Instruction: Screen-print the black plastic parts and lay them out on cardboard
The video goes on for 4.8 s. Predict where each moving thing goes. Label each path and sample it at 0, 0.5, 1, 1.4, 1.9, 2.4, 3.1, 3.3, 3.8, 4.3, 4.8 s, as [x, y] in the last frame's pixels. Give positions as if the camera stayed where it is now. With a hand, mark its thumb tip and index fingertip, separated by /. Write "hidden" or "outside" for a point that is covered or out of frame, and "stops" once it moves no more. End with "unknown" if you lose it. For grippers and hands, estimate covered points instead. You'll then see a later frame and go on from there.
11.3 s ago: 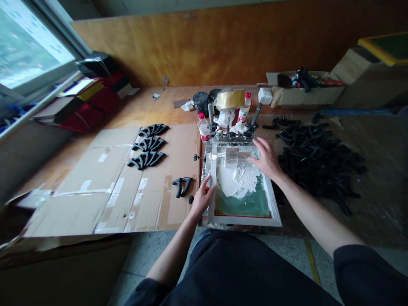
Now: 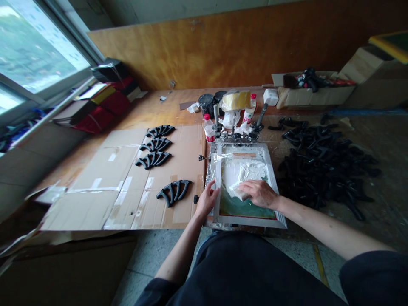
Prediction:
aluminium screen-printing frame: [247, 184] [264, 165] [279, 136] [279, 136] [279, 136] [279, 136] [269, 157] [254, 181] [246, 182] [246, 184] [256, 176]
ink-covered squeegee: [241, 190] [239, 123] [239, 123] [239, 123] [239, 123] [239, 123] [239, 123] [239, 123] [238, 176] [238, 189] [239, 127]
black plastic handle: hidden [245, 189] [232, 188] [219, 191] [156, 203] stops
black plastic handle: hidden hidden hidden hidden [277, 179] [236, 183] [238, 182] hidden hidden hidden hidden
left hand: [219, 188]/[216, 181] [203, 153]/[215, 155] [229, 189]/[233, 193] [218, 192]/[217, 192] [161, 204]/[158, 207] [178, 165]/[177, 162] [204, 151]/[215, 148] [211, 175]/[218, 174] [218, 189]/[216, 181] [218, 189]/[216, 183] [204, 164]/[216, 164]

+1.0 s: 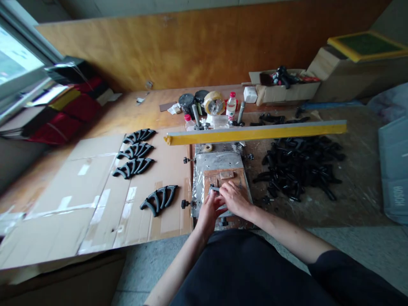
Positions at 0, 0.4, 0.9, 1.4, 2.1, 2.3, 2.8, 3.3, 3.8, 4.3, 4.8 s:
aluminium screen-printing frame: [252, 133] [252, 133] [252, 133] [252, 133] [245, 156] [235, 180] [231, 181] [231, 183] [235, 176] [243, 137] [243, 137]
ink-covered squeegee: [217, 122] [217, 122] [217, 122] [217, 122] [217, 122] [217, 122] [222, 176] [223, 189] [219, 126] stops
black plastic handle: [217, 189] [203, 194] [139, 215] stops
black plastic handle: hidden hidden [261, 173] [223, 182] [224, 181] hidden hidden hidden hidden [215, 187] [136, 233]
left hand: [214, 190]/[220, 194] [203, 195]/[203, 194] [145, 215]/[142, 219] [158, 171]/[158, 169] [180, 155]/[194, 150] [193, 179]/[201, 177] [205, 191]/[202, 183] [204, 191]/[202, 185] [183, 168]/[198, 167] [217, 187]/[224, 192] [144, 219]/[151, 225]
right hand: [223, 192]/[223, 193] [216, 199]/[214, 202] [260, 176]/[258, 173] [231, 185]/[222, 182] [232, 192]/[228, 189] [258, 150]/[257, 147] [227, 176]/[225, 178] [230, 188]/[222, 189] [253, 134]/[251, 134] [223, 188]/[224, 190] [265, 176]/[259, 173]

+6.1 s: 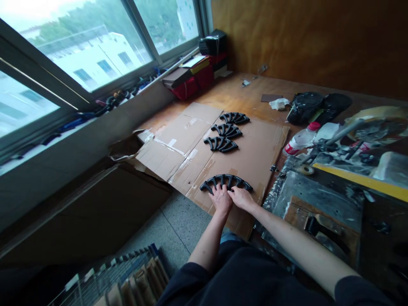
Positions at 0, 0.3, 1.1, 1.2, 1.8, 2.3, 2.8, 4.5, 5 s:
aluminium screen-printing frame: [363, 177] [363, 177] [363, 177] outside [322, 232] [325, 234] [352, 252] outside [358, 254]
ink-covered squeegee: [392, 168] [392, 168] [392, 168] [392, 168] [361, 211] [352, 253] [380, 209] outside outside
black plastic handle: [238, 181] [228, 174] [226, 163] stops
black plastic handle: [230, 180] [222, 171] [220, 160] stops
black plastic handle: [222, 179] [217, 168] [215, 158] stops
black plastic handle: [214, 182] [210, 166] [210, 158] stops
black plastic handle: [207, 187] [202, 167] [202, 157] stops
black plastic handle: [324, 232] [324, 232] [333, 233] [244, 192] stops
left hand: [229, 191]/[226, 188] [220, 181]/[218, 175] [282, 171]/[278, 165] [327, 174]/[323, 164] [297, 222]/[290, 205] [296, 220]/[289, 207] [320, 221]/[309, 208] [325, 171]/[322, 175] [307, 227]/[299, 210]
right hand: [229, 191]/[231, 190] [222, 188]/[221, 185] [305, 254]/[302, 229] [318, 265]/[309, 244] [350, 216]/[354, 203] [351, 255]/[340, 252] [395, 210]/[403, 189] [321, 231]/[324, 232] [406, 227]/outside

